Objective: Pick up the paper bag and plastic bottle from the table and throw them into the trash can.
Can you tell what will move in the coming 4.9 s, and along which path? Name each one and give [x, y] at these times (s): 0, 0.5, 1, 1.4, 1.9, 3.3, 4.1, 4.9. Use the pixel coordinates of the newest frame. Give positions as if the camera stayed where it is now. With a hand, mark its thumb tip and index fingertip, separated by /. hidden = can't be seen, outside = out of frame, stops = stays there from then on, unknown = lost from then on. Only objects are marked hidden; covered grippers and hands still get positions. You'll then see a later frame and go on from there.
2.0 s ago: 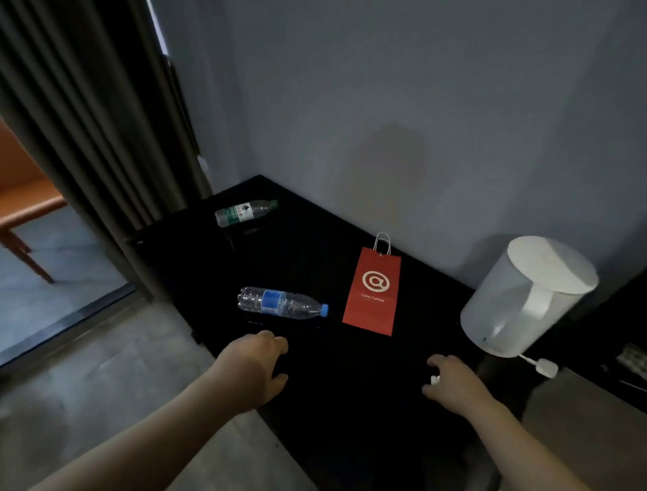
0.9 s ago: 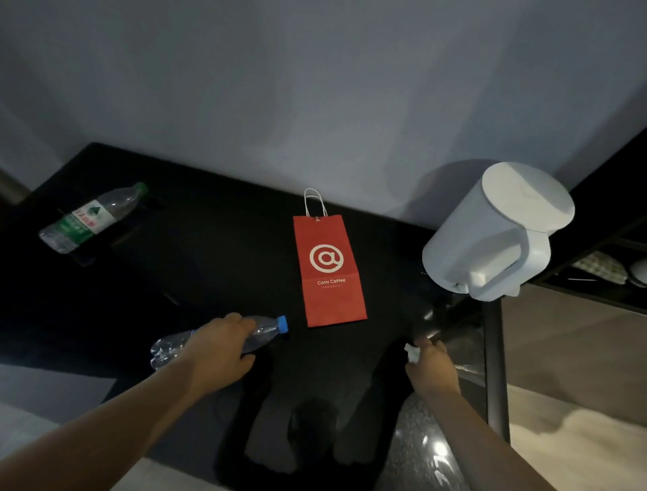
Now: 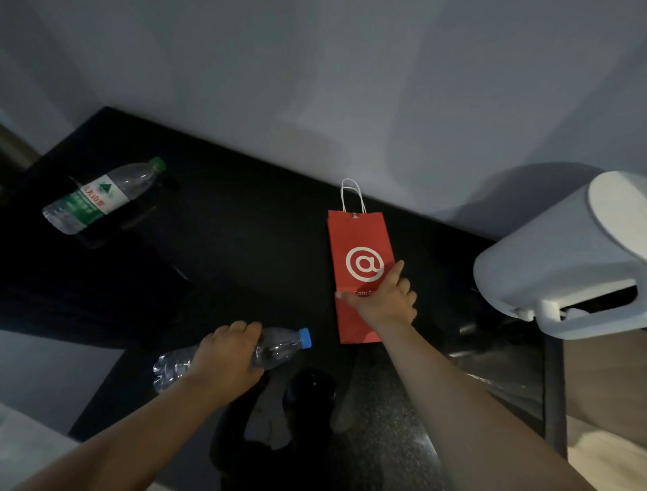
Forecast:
clear plastic bottle with blue cap: [231, 356] [230, 353] [264, 334] [352, 358] outside hidden hidden outside
red paper bag with white handles: [365, 275] [368, 280] [417, 315] [601, 431] hidden hidden hidden hidden
left hand: [269, 359]/[267, 318] [264, 355]/[260, 310] [290, 351]/[285, 300] [406, 404]/[409, 332] outside unknown
right hand: [337, 294]/[404, 261] [333, 300]/[386, 268] [381, 323]/[450, 297] [557, 460]/outside unknown

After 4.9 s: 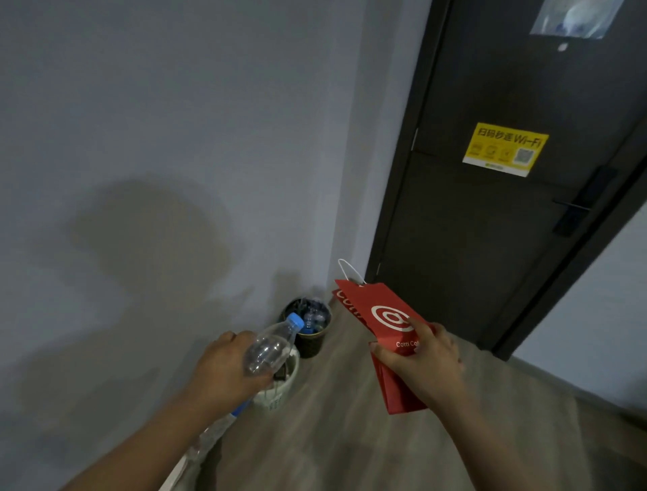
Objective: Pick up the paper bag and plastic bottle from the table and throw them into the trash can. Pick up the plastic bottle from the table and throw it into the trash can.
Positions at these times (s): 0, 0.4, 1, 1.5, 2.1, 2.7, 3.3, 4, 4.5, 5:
clear plastic bottle with blue cap: [248, 378] [265, 330] [276, 306] [289, 312] [299, 315] [310, 316] [310, 316] [310, 316] [310, 316] hidden
red paper bag with white handles: [392, 339] [368, 280] [357, 251] [357, 268] [348, 280] [293, 314] [266, 358] stops
small crumpled white tissue: hidden hidden [366, 249] [365, 266] [355, 278] hidden hidden [272, 356] hidden hidden
left hand: [271, 374]/[258, 341] [286, 297]/[271, 291] [298, 260]/[284, 263] [309, 277]/[296, 281] [306, 292]/[302, 291] [261, 329]/[255, 332] [245, 363]/[240, 362] [244, 360]/[238, 359] [249, 332]/[240, 330] [217, 293]/[198, 291]
right hand: [372, 343]/[409, 315] [354, 277]/[379, 265] [345, 245]/[366, 243] [347, 263]/[363, 262] [339, 277]/[353, 275] [285, 314]/[296, 309] [251, 362]/[270, 359] [262, 358]/[273, 349] [277, 319]/[276, 317] [236, 270]/[224, 267]

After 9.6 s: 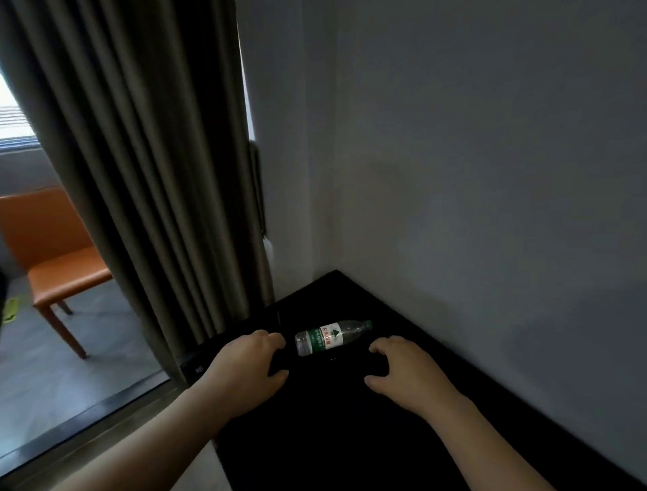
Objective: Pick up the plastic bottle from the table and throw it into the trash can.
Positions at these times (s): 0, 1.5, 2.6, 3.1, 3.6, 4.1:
plastic bottle with green cap and label: [332, 336] [339, 339] outside hidden hidden hidden
left hand: [293, 368]/[292, 343] [278, 308]/[281, 302] [398, 366]/[432, 349] unknown
right hand: [362, 376]/[365, 344] [324, 335]/[354, 310] [415, 456]/[534, 454] unknown

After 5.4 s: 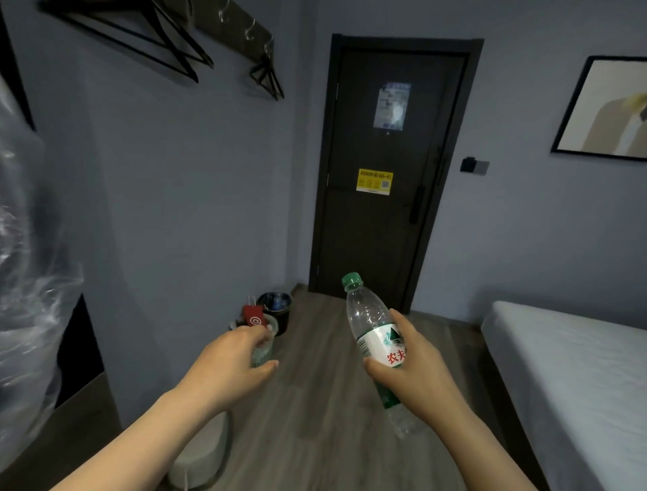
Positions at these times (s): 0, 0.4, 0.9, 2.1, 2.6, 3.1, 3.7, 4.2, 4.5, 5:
plastic bottle with green cap and label: [384, 351] [372, 282] [354, 248] [323, 230] [308, 240] [293, 252] [281, 276] [274, 286] stops
left hand: [282, 358]/[274, 341] [306, 291]/[303, 283] [311, 253]/[307, 250] [298, 228]/[294, 228] [285, 240]/[282, 241] [275, 256]/[272, 257] [276, 280]/[272, 281] [271, 287]/[267, 289] [271, 284]/[268, 286] [272, 291]/[268, 292]
right hand: [364, 360]/[392, 303] [361, 287]/[373, 257] [350, 250]/[352, 239] [320, 230]/[320, 228] [305, 240]/[305, 238] [292, 252]/[292, 251] [285, 277]/[282, 275] [277, 285]/[272, 280] stops

